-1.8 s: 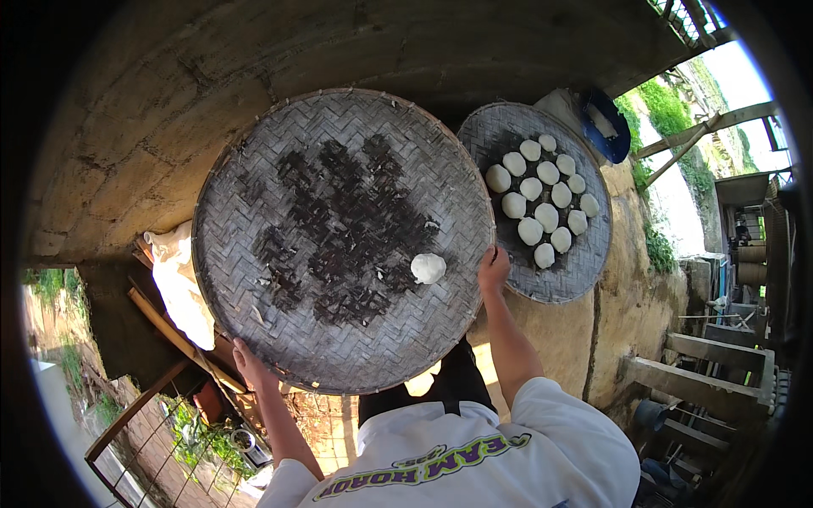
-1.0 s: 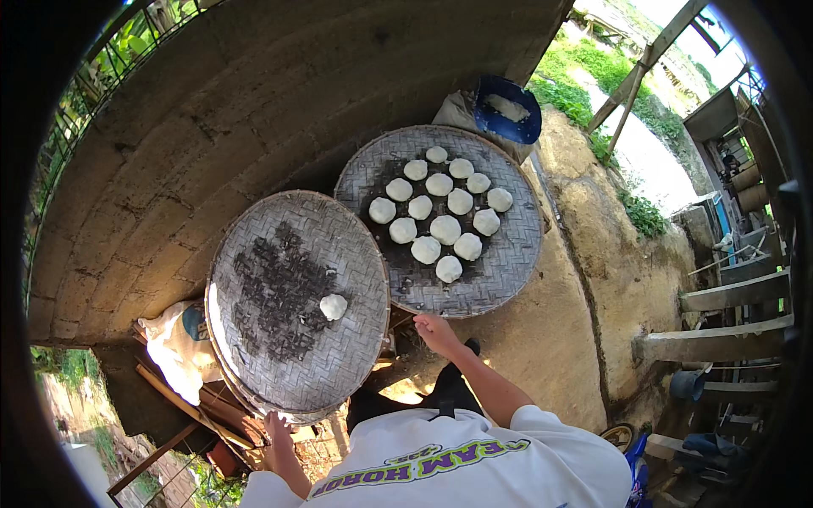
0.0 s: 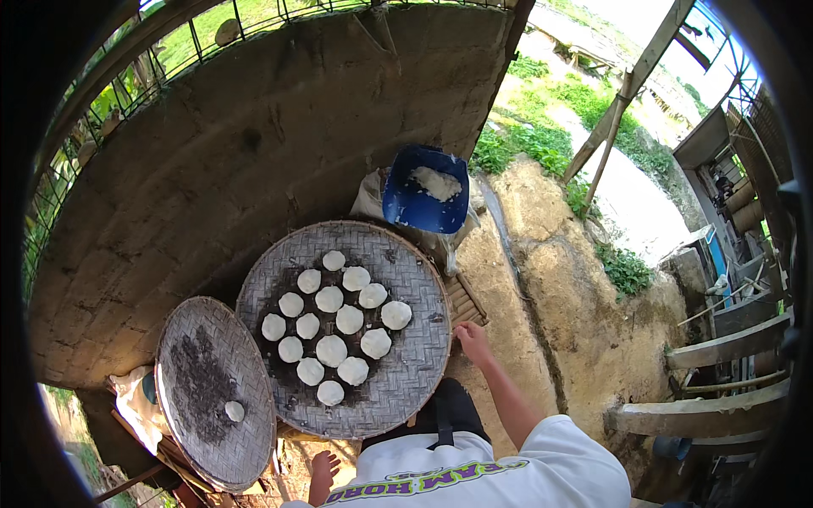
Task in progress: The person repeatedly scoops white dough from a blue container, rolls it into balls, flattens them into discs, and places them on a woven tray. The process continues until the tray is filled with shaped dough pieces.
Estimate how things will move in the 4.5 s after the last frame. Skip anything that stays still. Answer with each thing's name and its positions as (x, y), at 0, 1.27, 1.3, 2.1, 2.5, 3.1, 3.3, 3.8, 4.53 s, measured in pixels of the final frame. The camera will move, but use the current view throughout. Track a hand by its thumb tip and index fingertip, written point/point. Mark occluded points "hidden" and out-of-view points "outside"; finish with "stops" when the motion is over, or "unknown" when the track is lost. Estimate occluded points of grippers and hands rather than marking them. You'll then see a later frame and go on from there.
white dough ball: hidden (421, 199) (421, 200) (420, 204) (413, 198) (414, 208) (413, 207) (435, 207) (365, 393)
left hand: (327, 452)/(329, 451) (370, 445)/(372, 448) (371, 445)/(373, 448) (392, 455)/(393, 458) (408, 466)/(410, 467) (414, 472)/(418, 474) (419, 464)/(423, 465) (387, 332)/(390, 329) (346, 363)/(362, 353)
right hand: (459, 328)/(457, 327) (421, 199)/(426, 190) (419, 201)/(423, 191) (423, 193)/(426, 185) (406, 206)/(408, 195) (406, 216)/(406, 200) (409, 215)/(410, 202) (443, 193)/(434, 198) (361, 389)/(349, 371)

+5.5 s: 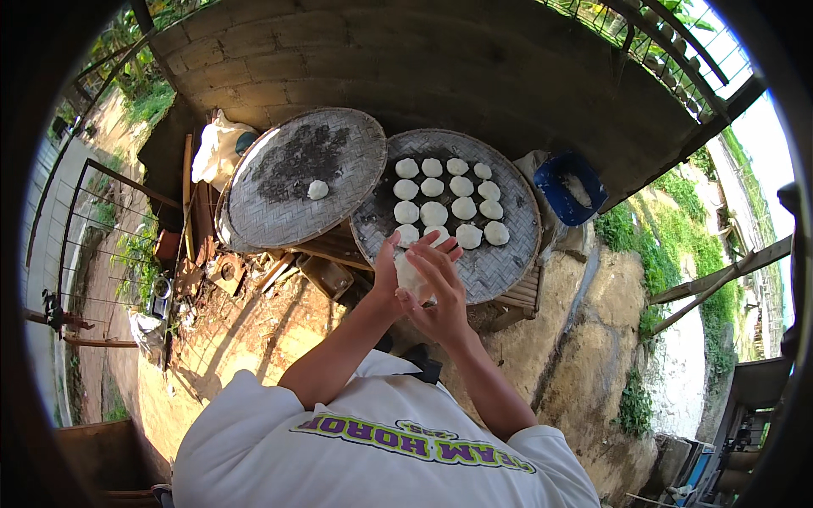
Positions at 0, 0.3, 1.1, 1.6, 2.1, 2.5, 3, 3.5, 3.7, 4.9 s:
white dough ball: (414, 274) (396, 254) (302, 205) (283, 203) (277, 181) (271, 203) (305, 200) (297, 189) stops
left hand: (398, 231)/(435, 233) (363, 231)/(396, 234) (279, 173)/(306, 175) (281, 177)/(307, 173) (274, 164)/(292, 166) (275, 187)/(282, 194) (304, 213)/(316, 198) (300, 204)/(302, 181) (289, 225)/(289, 205) (340, 332)/(332, 331)
right hand: (402, 276)/(415, 244) (396, 249)/(396, 232) (323, 194)/(318, 184) (283, 179)/(286, 173) (278, 164)/(283, 163) (303, 198)/(308, 198) (320, 338)/(322, 343) (382, 359)/(378, 359) (427, 356)/(420, 355) (569, 209)/(575, 205)

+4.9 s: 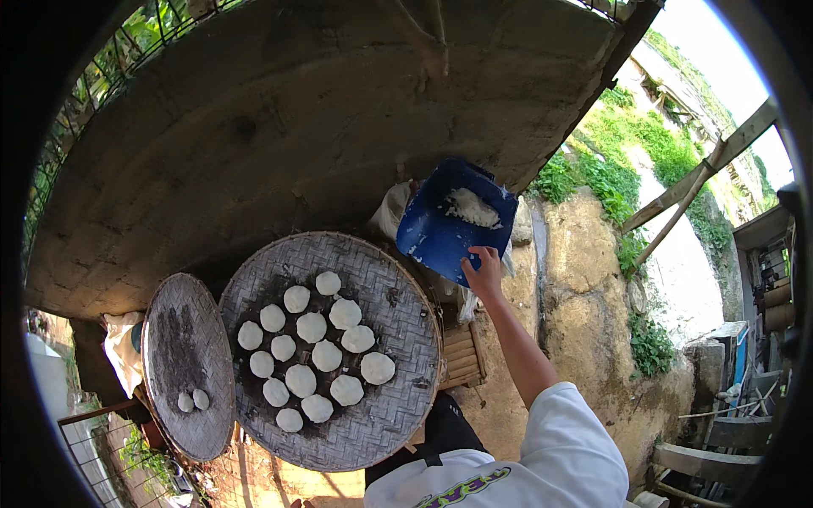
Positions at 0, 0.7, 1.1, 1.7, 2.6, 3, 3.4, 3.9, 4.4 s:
white dough ball: hidden (476, 215) (458, 218) (447, 230) (444, 241) (450, 233) (427, 331) outside outside
left hand: (302, 498)/(297, 496) (346, 456)/(344, 456) (351, 455)/(349, 456) (362, 466)/(360, 466) (379, 503)/(377, 502) (365, 500)/(362, 498) (348, 424)/(354, 413) outside outside
right hand: (465, 262)/(473, 249) (469, 216)/(480, 207) (447, 224)/(462, 211) (439, 235)/(447, 218) (434, 243)/(446, 227) (440, 228)/(443, 225) (435, 308)/(420, 312) outside outside

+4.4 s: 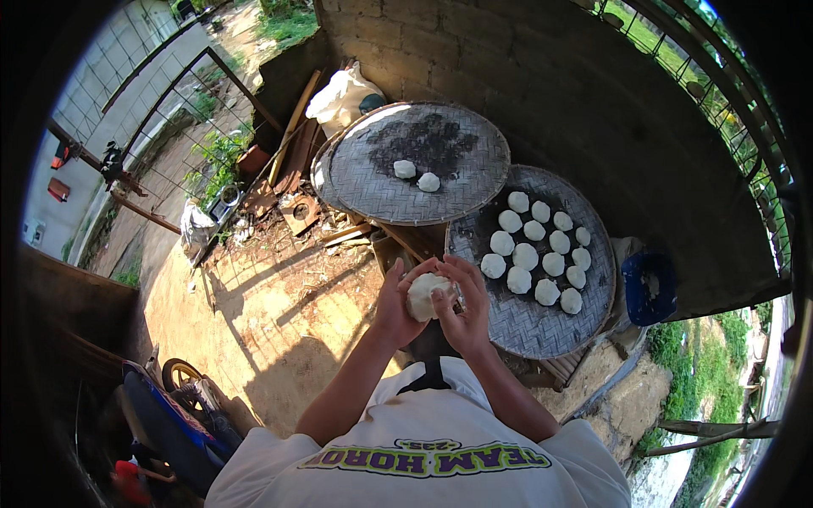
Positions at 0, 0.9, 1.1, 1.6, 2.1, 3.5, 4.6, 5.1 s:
white dough ball: (429, 296) (397, 197) (412, 195) (401, 170) (378, 161) (374, 158) (380, 162) (389, 162)
left hand: (397, 260)/(434, 262) (391, 156)/(425, 161) (397, 159)/(423, 171) (379, 123)/(399, 137) (379, 114)/(397, 127) (384, 123)/(399, 131) (385, 115)/(405, 123) (380, 112)/(397, 125)
right hand: (440, 284)/(442, 264) (397, 158)/(401, 143) (410, 154)/(409, 153) (407, 137)/(402, 137) (383, 123)/(391, 124) (359, 112)/(374, 107) (445, 147)/(484, 180) (400, 129)/(406, 128)

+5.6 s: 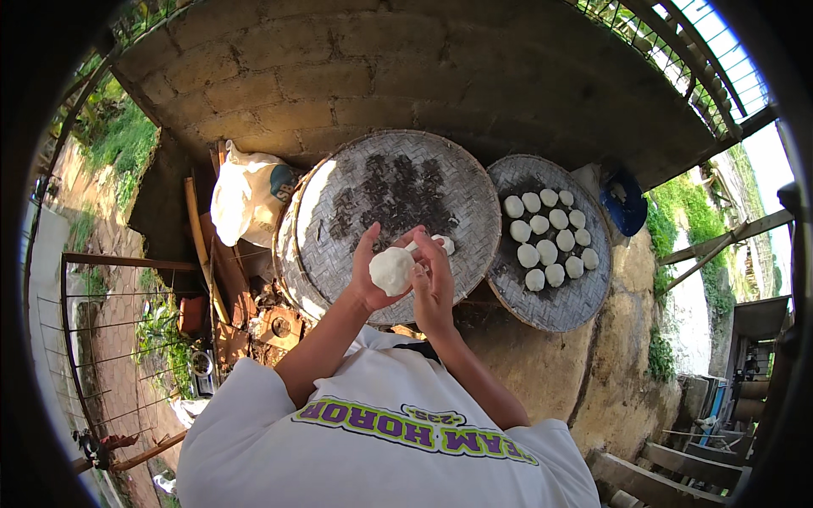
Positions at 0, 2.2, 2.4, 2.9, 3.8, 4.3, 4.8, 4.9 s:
white dough ball: (393, 271) (406, 247) stops
left hand: (378, 225)/(418, 230) (430, 350)/(420, 347) (449, 340)/(443, 341) (470, 370)/(466, 370) (556, 371)/(550, 376) (602, 223)/(600, 213) (595, 189)/(596, 183) (595, 189)/(596, 183)
right hand: (410, 264)/(415, 235) (557, 368)/(553, 369) (574, 343)/(569, 344) (611, 229)/(612, 221) (607, 189)/(614, 186) (612, 192)/(619, 194) (608, 187)/(614, 181) (607, 187)/(613, 179)

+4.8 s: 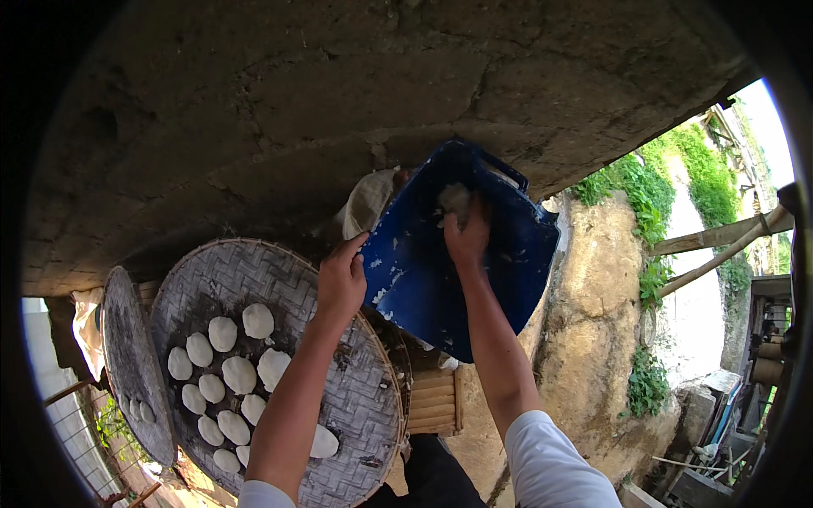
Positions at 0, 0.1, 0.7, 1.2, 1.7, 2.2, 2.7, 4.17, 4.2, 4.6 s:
blue plastic container: (459, 248) (459, 248) (458, 251) (456, 249) (457, 251) (458, 252) (460, 250) (390, 429) stops
white dough ball: (455, 201) (454, 200) (442, 204) (421, 214) (419, 230) (419, 233) (409, 221) outside outside outside
left hand: (357, 257)/(365, 236) (357, 257)/(365, 236) (357, 255)/(365, 233) (359, 256)/(364, 233) (359, 262)/(364, 238) (363, 267)/(367, 243) (367, 275)/(371, 250) outside outside outside
right hand: (447, 210)/(470, 186) (445, 211)/(463, 184) (444, 207)/(443, 191) (439, 208)/(433, 192) (458, 221)/(452, 203) (446, 229)/(451, 211) (409, 213)/(415, 205) outside outside outside

